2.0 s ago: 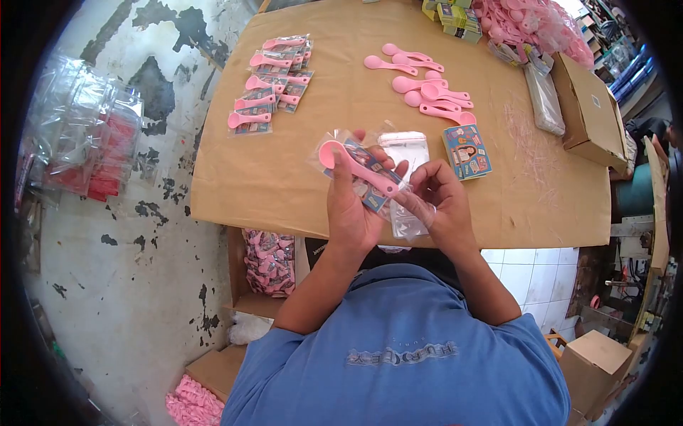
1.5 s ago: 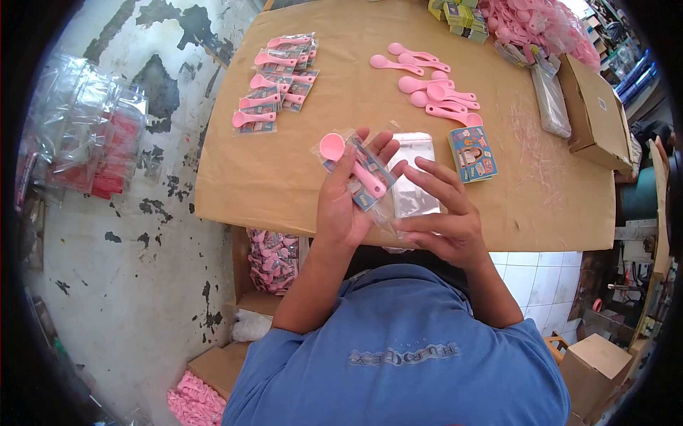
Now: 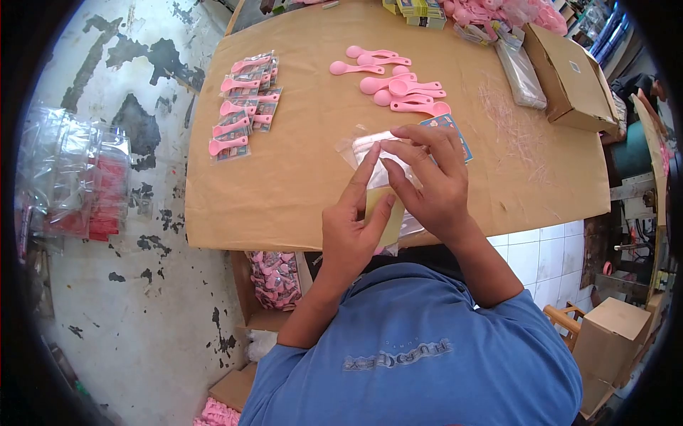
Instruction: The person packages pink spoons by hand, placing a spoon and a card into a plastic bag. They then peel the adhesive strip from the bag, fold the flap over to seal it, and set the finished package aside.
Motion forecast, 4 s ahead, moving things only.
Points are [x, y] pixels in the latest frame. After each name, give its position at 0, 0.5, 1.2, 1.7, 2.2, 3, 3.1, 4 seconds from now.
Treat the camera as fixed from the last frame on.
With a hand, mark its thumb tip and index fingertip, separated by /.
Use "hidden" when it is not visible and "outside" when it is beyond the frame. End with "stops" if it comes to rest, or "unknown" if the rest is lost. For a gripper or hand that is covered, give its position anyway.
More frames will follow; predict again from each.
clear bag with printed card: [383, 211] [384, 212] [375, 208] [384, 200] [379, 205] [387, 217] [383, 214] [248, 179]
left hand: [385, 201]/[367, 151] [390, 208]/[372, 157] [375, 192]/[370, 179] [361, 188]/[362, 173] [350, 194]/[350, 174] [350, 205]/[354, 199] [347, 203]/[347, 192] [251, 173]/[238, 154]
right hand: [393, 161]/[393, 144] [414, 143]/[414, 131] [394, 186]/[390, 179] [402, 175]/[399, 171] [389, 184]/[386, 176] [404, 195]/[404, 198] [397, 195]/[397, 188] [422, 206]/[421, 189]

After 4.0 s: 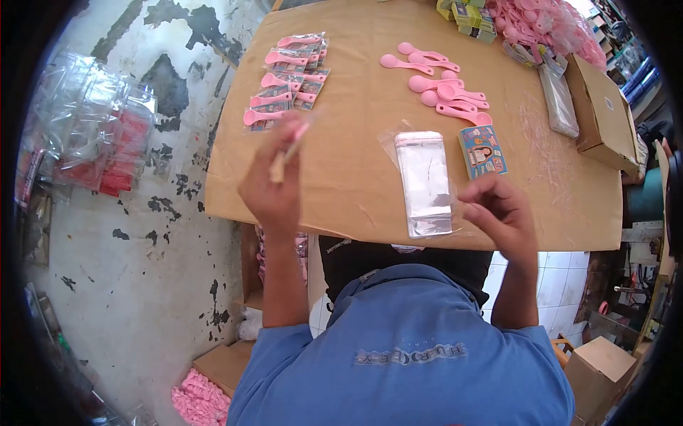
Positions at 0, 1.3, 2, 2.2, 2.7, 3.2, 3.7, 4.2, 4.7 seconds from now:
pink plastic spoon: [295, 142] [277, 125] stops
clear bag with printed card: [288, 152] [280, 125] stops
stack of clear plastic bags: [424, 183] [424, 183] [409, 183] [404, 185] [404, 175] [412, 177] [382, 145] [393, 158] [375, 177]
left hand: [297, 146]/[288, 123] [412, 197]/[401, 179] [410, 202]/[402, 176] [409, 203]/[400, 176] [406, 202]/[399, 181] [399, 194]/[371, 162] [374, 173]/[372, 160] [362, 171]/[365, 158] [347, 173]/[340, 162]
right hand: [464, 208]/[464, 192] [462, 159]/[463, 143] [424, 149]/[421, 134] [418, 150]/[414, 140] [398, 146]/[380, 138] [402, 144]/[387, 134] [423, 119]/[414, 103] [423, 161]/[414, 143] [417, 170]/[416, 170]

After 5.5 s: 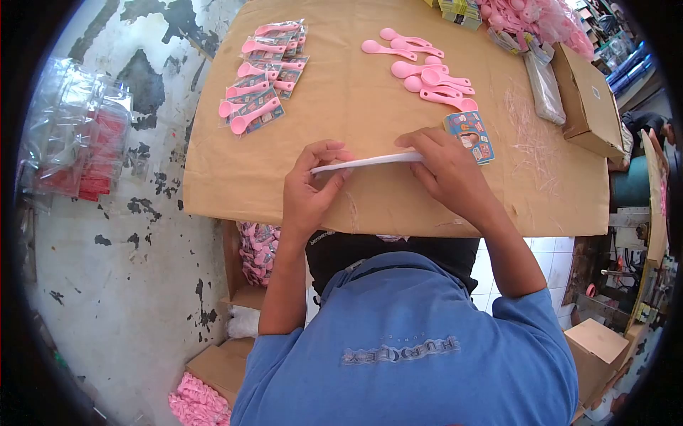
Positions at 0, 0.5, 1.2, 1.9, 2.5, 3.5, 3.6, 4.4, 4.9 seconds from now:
stack of clear plastic bags: [369, 162] [367, 159] [372, 156] [388, 167] [382, 167] [391, 180] [391, 185] [399, 139] [401, 141]
left hand: [345, 171]/[340, 148] [347, 167]/[343, 156] [340, 160]/[337, 154] [361, 157]/[356, 156] [353, 158]/[350, 157] [360, 166]/[357, 164] [363, 167]/[361, 164] [381, 150]/[381, 134] [392, 177]/[393, 165]
right hand: [414, 161]/[407, 143] [403, 160]/[397, 142] [422, 152]/[424, 145] [446, 142]/[450, 140] [432, 152]/[436, 151] [427, 163]/[436, 135] [410, 180]/[415, 156] [422, 159]/[412, 169] [425, 174]/[437, 167]

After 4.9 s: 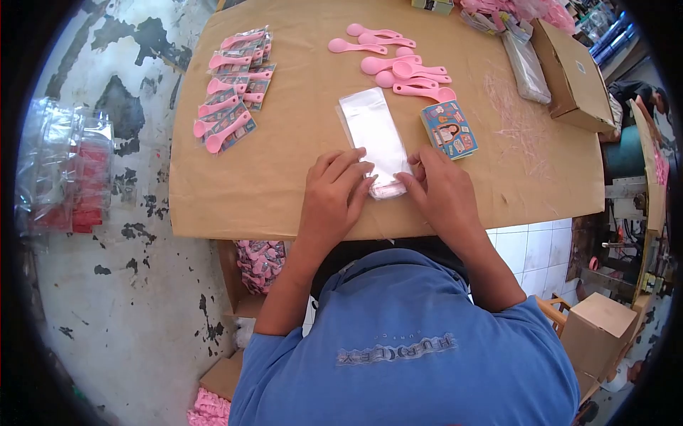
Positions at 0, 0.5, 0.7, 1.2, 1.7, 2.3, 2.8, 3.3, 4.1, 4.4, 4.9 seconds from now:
clear plastic bag: hidden [380, 130] [354, 155] [325, 148] [307, 148] [324, 138] [349, 150] [333, 178] [298, 178] [289, 185] [271, 170]
blue illustrated card: [448, 130] [448, 130] [448, 130] [451, 130] [470, 119] [395, 188] [376, 167] [355, 190] [303, 181] [292, 187] [273, 167]
pink plastic spoon: [417, 70] [417, 70] [417, 70] [417, 70] [417, 70] [417, 70] [417, 70] [417, 70] [417, 70] [418, 71] [408, 138]
left hand: [369, 181]/[370, 169] [357, 172]/[381, 174] [372, 169]/[391, 162] [361, 161]/[365, 146] [341, 154]/[348, 138] [358, 158]/[361, 138] [385, 167]/[386, 143] [331, 163]/[296, 117] [273, 151]/[279, 132] [253, 164]/[268, 142] [225, 157]/[239, 128]
right hand: [404, 174]/[416, 165] [417, 161]/[417, 163] [408, 188]/[410, 187] [461, 135]/[471, 141] [486, 127]/[481, 126] [409, 195]/[406, 183] [408, 173]/[410, 161] [381, 192]/[375, 186] [412, 154]/[407, 141] [437, 71]/[435, 64] [424, 147]/[424, 140]

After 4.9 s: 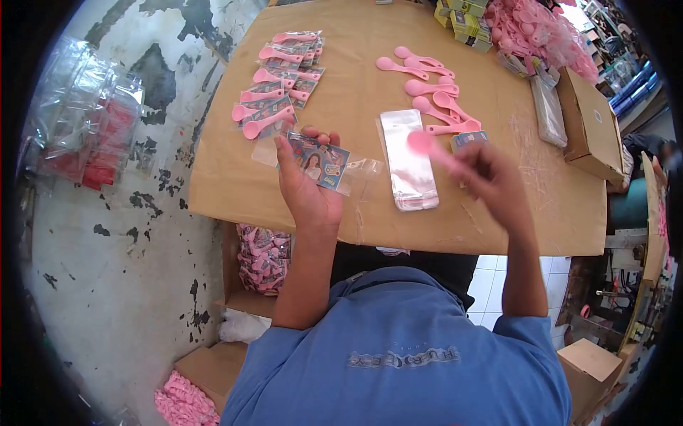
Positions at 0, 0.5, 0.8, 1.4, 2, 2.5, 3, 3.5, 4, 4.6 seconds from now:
clear plastic bag: [315, 163] [363, 168] [365, 171] [365, 176] [437, 191] [399, 198] [411, 204] [403, 205] [400, 198] [417, 207]
blue illustrated card: [317, 161] [364, 167] [362, 172] [359, 171] [434, 189] [397, 207] [410, 212] [403, 207] [400, 197] [417, 204]
pink plastic spoon: [443, 158] [376, 176] [357, 158] [356, 162] [422, 185] hidden hidden hidden hidden hidden
left hand: [275, 140]/[291, 118] [329, 138]/[351, 121] [344, 143]/[361, 127] [351, 143]/[368, 133] [364, 150]/[387, 138] [406, 182]/[402, 153] [423, 191]/[418, 147] [415, 184]/[409, 157] [397, 177]/[400, 162] [392, 187]/[395, 181]
right hand: [455, 168]/[455, 162] [412, 203]/[411, 189] [389, 197]/[399, 183] [409, 231]/[404, 223] [427, 198]/[425, 176] [433, 175]/[452, 144] [433, 163]/[437, 150] [518, 137]/[524, 139] [424, 180]/[421, 174] [450, 187]/[445, 188]

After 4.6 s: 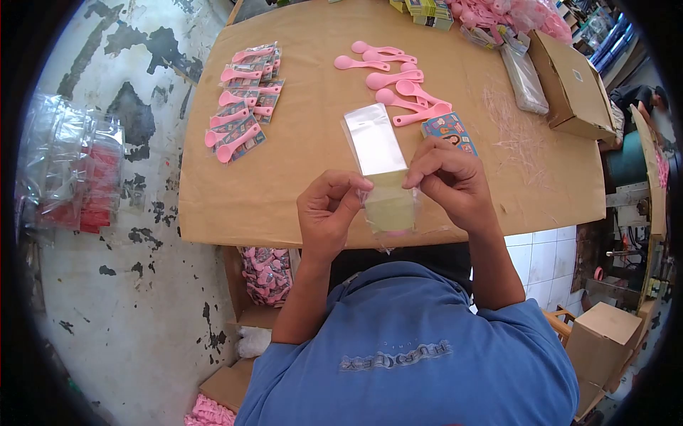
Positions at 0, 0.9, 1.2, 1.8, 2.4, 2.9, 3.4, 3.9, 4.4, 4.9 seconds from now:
clear plastic bag: [390, 204] [338, 166] [232, 142] [234, 153] stops
blue illustrated card: [390, 201] [338, 166] [234, 143] [237, 153] stops
clear plastic bag: hidden hidden hidden [357, 150] [332, 156] [349, 149] [361, 159] [369, 167] [359, 198] [357, 202]
blue illustrated card: [449, 137] [449, 137] [449, 137] [461, 134] [407, 157] [398, 168] [374, 161] [378, 168] [357, 197] [357, 204]
left hand: [357, 190]/[359, 183] [324, 191]/[312, 162] [251, 157]/[236, 137] [359, 167]/[347, 171] [328, 160]/[315, 147] [354, 154]/[331, 139] [361, 165]/[336, 144] [352, 174]/[335, 146] [343, 178]/[322, 133] [343, 185]/[320, 142]
right hand: [416, 181]/[409, 183] [400, 197]/[399, 170] [454, 143]/[464, 135] [469, 132]/[473, 139] [415, 166]/[417, 159] [408, 180]/[405, 174] [401, 175]/[407, 169] [392, 178]/[391, 175] [374, 209]/[390, 216] [378, 210]/[398, 208]

